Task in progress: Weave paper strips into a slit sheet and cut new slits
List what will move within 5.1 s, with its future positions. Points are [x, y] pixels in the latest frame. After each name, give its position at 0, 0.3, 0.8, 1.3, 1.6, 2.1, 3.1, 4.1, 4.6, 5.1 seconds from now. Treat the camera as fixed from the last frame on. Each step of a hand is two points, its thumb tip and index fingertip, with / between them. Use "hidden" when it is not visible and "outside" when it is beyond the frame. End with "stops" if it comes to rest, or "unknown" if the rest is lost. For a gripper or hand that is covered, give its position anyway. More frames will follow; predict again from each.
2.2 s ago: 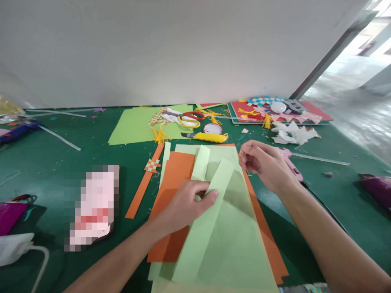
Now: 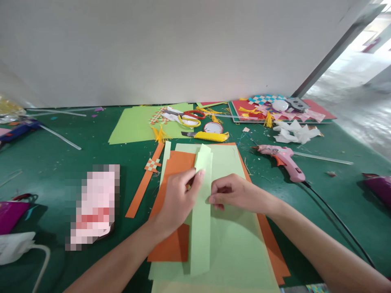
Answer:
folded light green paper strip: [201, 210] [200, 210] [202, 210] [202, 209] [202, 209] [206, 206] [204, 219] [202, 230] stops
left hand: [204, 172]/[187, 188] [204, 172]/[187, 188] [211, 178]/[194, 190] [209, 178]/[191, 190] [209, 177]/[191, 190] [217, 184]/[196, 194] [222, 193]/[198, 199] [220, 188]/[211, 209] stops
right hand: [208, 202]/[217, 207] [213, 180]/[217, 198] [211, 189]/[220, 194] [219, 172]/[220, 186] [216, 191]/[219, 194] [223, 191]/[222, 193] [244, 154]/[247, 157] [216, 178]/[223, 186] stops

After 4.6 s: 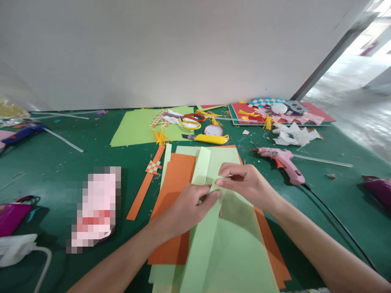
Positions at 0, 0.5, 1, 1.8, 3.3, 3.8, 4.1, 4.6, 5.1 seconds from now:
folded light green paper strip: [202, 232] [202, 232] [201, 229] [201, 229] [212, 217] [211, 209] [232, 157] [214, 177] [218, 176]
left hand: [220, 191]/[213, 212] [220, 192]/[213, 212] [219, 189]/[210, 209] [218, 189]/[207, 207] [214, 183]/[196, 198] [209, 177]/[198, 194] [194, 165]/[197, 183] [217, 188]/[204, 202] [219, 188]/[210, 205]
right hand: [217, 182]/[222, 189] [217, 183]/[221, 189] [222, 170]/[220, 179] [224, 190]/[225, 193] [215, 179]/[223, 187] [217, 178]/[229, 183] [245, 158]/[239, 152] [221, 167]/[218, 177] [216, 179]/[215, 186]

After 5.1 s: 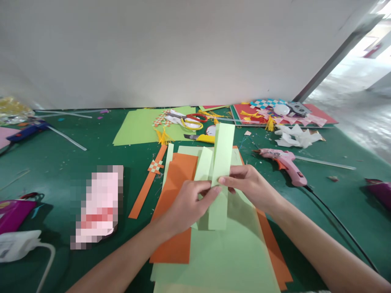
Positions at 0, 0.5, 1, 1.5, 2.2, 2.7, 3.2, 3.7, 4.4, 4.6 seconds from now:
folded light green paper strip: [221, 176] [219, 182] [213, 204] [203, 220] [200, 221] [199, 228] [201, 223] [222, 224] [217, 219] [217, 214]
left hand: [222, 188]/[213, 204] [220, 187]/[207, 205] [220, 188]/[211, 208] [221, 187]/[221, 203] [219, 187]/[219, 203] [222, 191]/[221, 209] [223, 187]/[223, 207] [223, 187]/[205, 201] [204, 169]/[198, 177] [209, 173]/[205, 176]
right hand: [219, 179]/[218, 186] [221, 175]/[237, 192] [226, 169]/[239, 185] [221, 177]/[239, 193] [226, 174]/[227, 179] [227, 189]/[227, 192] [241, 166]/[243, 168] [223, 181]/[226, 184] [221, 198]/[222, 199] [221, 194]/[222, 194]

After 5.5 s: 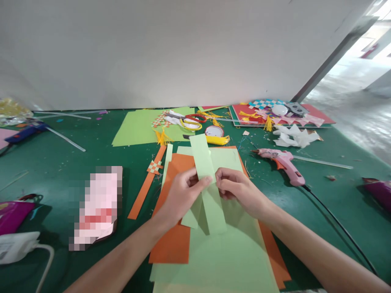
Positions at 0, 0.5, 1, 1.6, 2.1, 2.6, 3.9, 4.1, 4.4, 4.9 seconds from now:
folded light green paper strip: [207, 184] [200, 170] [179, 154] [217, 169] [211, 185] [209, 181] [220, 180] [220, 182] [219, 182] [232, 201]
folded light green paper strip: [193, 208] [193, 208] [193, 208] [193, 208] [196, 191] [201, 179] [216, 182] [215, 184] [214, 184] [225, 206]
orange paper rectangle: [176, 203] [176, 203] [176, 203] [176, 203] [176, 203] [176, 203] [178, 210] [178, 213] [187, 224] [201, 228]
left hand: [214, 179]/[212, 179] [210, 176]/[208, 180] [193, 159]/[191, 166] [201, 167]/[200, 166] [197, 176]/[203, 163] [203, 173]/[200, 155] [193, 172]/[186, 153] [193, 172]/[187, 153] [191, 172]/[190, 155] [201, 166]/[198, 157]
right hand: [218, 186]/[221, 187] [218, 191]/[219, 193] [219, 198]/[219, 200] [219, 167]/[229, 181] [212, 177]/[226, 193] [210, 179]/[218, 188] [216, 179]/[211, 168] [215, 181]/[210, 173] [215, 181]/[209, 174] [205, 190]/[213, 198]

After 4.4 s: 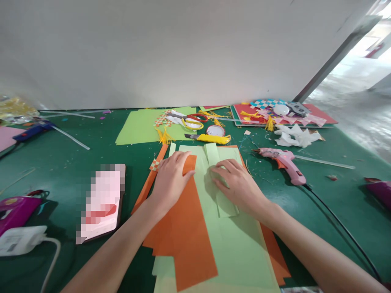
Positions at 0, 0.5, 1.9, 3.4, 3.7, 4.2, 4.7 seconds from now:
folded light green paper strip: [221, 179] [216, 155] stops
folded light green paper strip: [216, 181] [211, 158] stops
orange paper rectangle: [189, 218] [203, 221] [207, 171] [215, 166] [214, 165] [206, 182] [212, 197]
left hand: [192, 170]/[192, 153] [203, 163]/[199, 155] [199, 161]/[193, 174] [207, 166]/[208, 171] [213, 175]/[198, 146] [225, 184]/[223, 170] [213, 194]/[238, 204]
right hand: [216, 178]/[210, 172] [206, 186]/[214, 195] [224, 162]/[225, 171] [229, 160]/[233, 165] [225, 165]/[230, 168] [225, 170]/[226, 173] [228, 186]/[207, 187]

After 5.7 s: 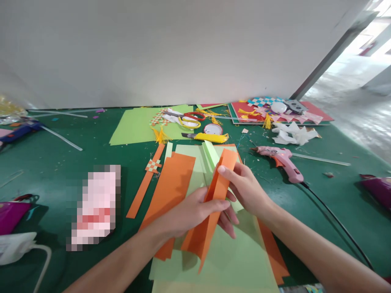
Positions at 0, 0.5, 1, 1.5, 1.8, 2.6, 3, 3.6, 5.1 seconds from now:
orange paper rectangle: [211, 208] [209, 214] [209, 220] [210, 221] [210, 221] [209, 222] [210, 221] [209, 221] [212, 210]
left hand: [231, 202]/[237, 210] [230, 194]/[233, 204] [229, 191]/[233, 206] [227, 190]/[235, 210] [228, 190]/[236, 210] [228, 190]/[238, 209] [228, 190]/[236, 220] [226, 189]/[237, 213] [224, 187]/[233, 211]

